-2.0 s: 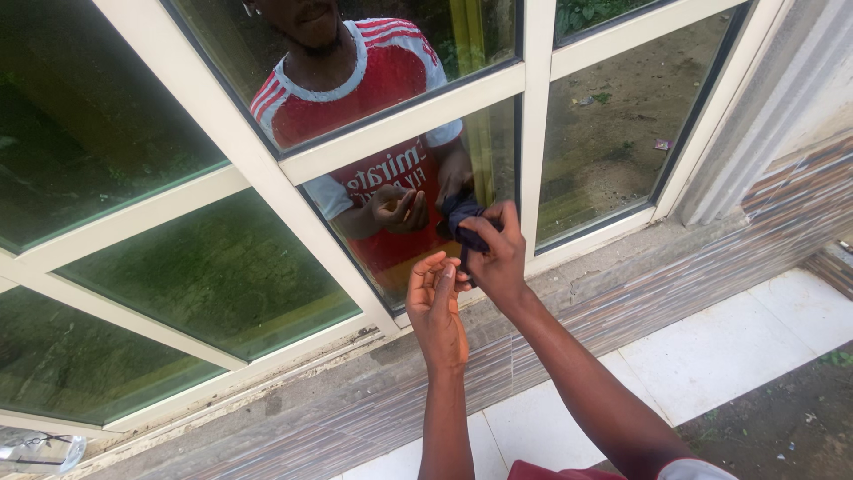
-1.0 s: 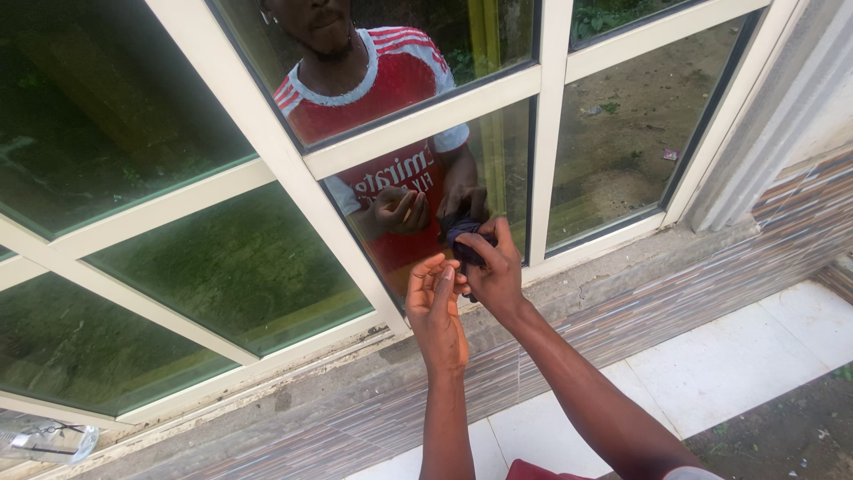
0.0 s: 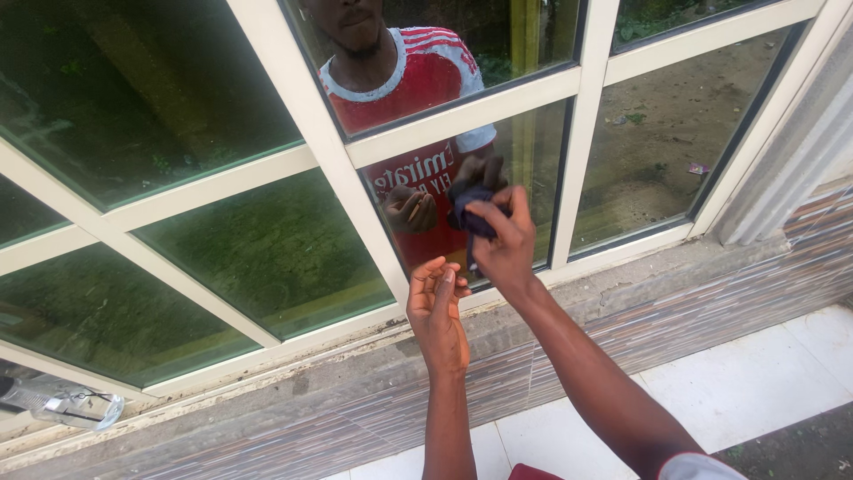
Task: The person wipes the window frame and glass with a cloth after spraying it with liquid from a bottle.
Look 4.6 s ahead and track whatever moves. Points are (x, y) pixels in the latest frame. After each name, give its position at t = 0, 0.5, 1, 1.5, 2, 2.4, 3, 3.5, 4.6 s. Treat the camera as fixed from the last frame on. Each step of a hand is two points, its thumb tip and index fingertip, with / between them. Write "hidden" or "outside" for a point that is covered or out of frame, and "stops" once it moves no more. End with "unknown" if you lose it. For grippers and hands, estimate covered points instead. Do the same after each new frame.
dark navy cloth: (476, 217) (455, 242) (449, 209) (442, 255) (426, 220) (414, 251) (405, 264) (404, 247) (402, 240)
left hand: (450, 275)/(446, 262) (441, 273)/(437, 260) (441, 286)/(436, 273) (425, 284)/(420, 270) (415, 290)/(410, 277) (405, 297)/(402, 284) (371, 315)/(369, 301) (372, 319)/(370, 306) (383, 313)/(381, 300)
right hand: (480, 223)/(471, 204) (450, 254)/(448, 233) (451, 216)/(438, 195) (440, 267)/(434, 246) (427, 223)/(414, 204) (411, 263)/(404, 243) (408, 266)/(396, 254) (409, 256)/(396, 240) (407, 244)/(393, 228)

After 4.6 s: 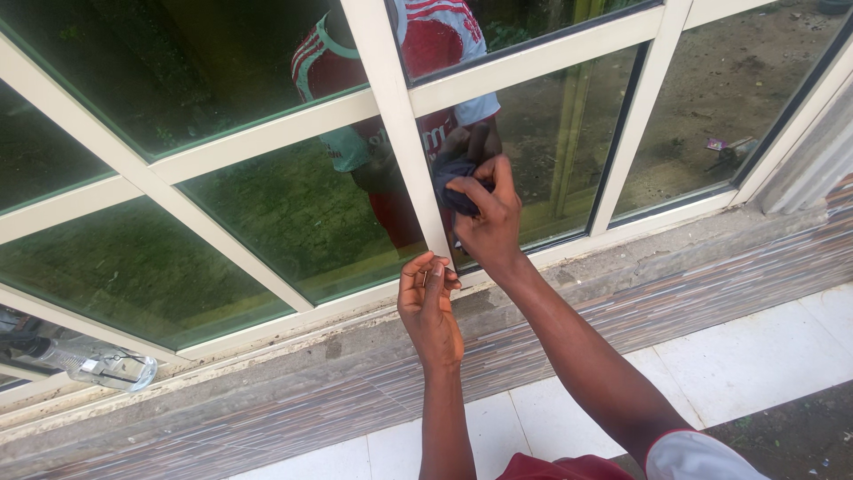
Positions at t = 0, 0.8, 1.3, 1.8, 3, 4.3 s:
dark navy cloth: (460, 195) (481, 186) (492, 220) (501, 195) (531, 205) (579, 182)
left hand: (438, 268)/(434, 256) (456, 262)/(451, 250) (465, 253)/(459, 240) (471, 249)/(466, 237) (492, 232)/(487, 221) (533, 227)/(529, 215)
right hand: (463, 200)/(454, 181) (485, 192)/(476, 175) (490, 226)/(484, 214) (501, 202)/(497, 188) (526, 210)/(525, 198) (574, 186)/(578, 172)

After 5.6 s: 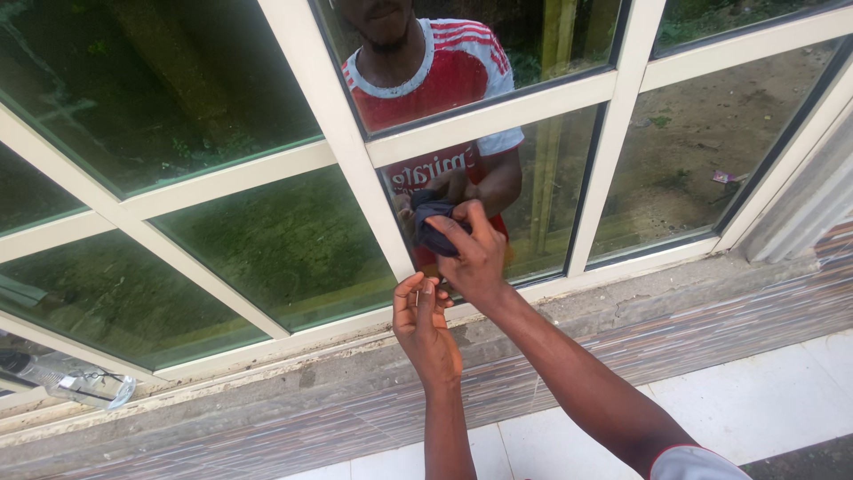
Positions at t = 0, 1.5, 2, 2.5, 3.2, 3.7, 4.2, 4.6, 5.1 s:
dark navy cloth: (436, 228) (410, 220) (513, 179) (556, 176) (417, 215) (409, 234) (431, 276) (415, 240) (425, 273)
left hand: (428, 287)/(423, 276) (413, 291)/(409, 280) (443, 284)/(440, 274) (445, 285)/(441, 274) (406, 302)/(404, 291) (396, 302)/(393, 293) (389, 312)/(385, 300) (381, 319)/(379, 308) (444, 307)/(417, 270)
right hand: (438, 238)/(432, 217) (416, 238)/(397, 207) (514, 181)/(507, 151) (562, 156)/(573, 129) (419, 215)/(410, 178) (416, 252)/(395, 219) (444, 294)/(422, 273) (422, 251)/(407, 236) (425, 281)/(418, 261)

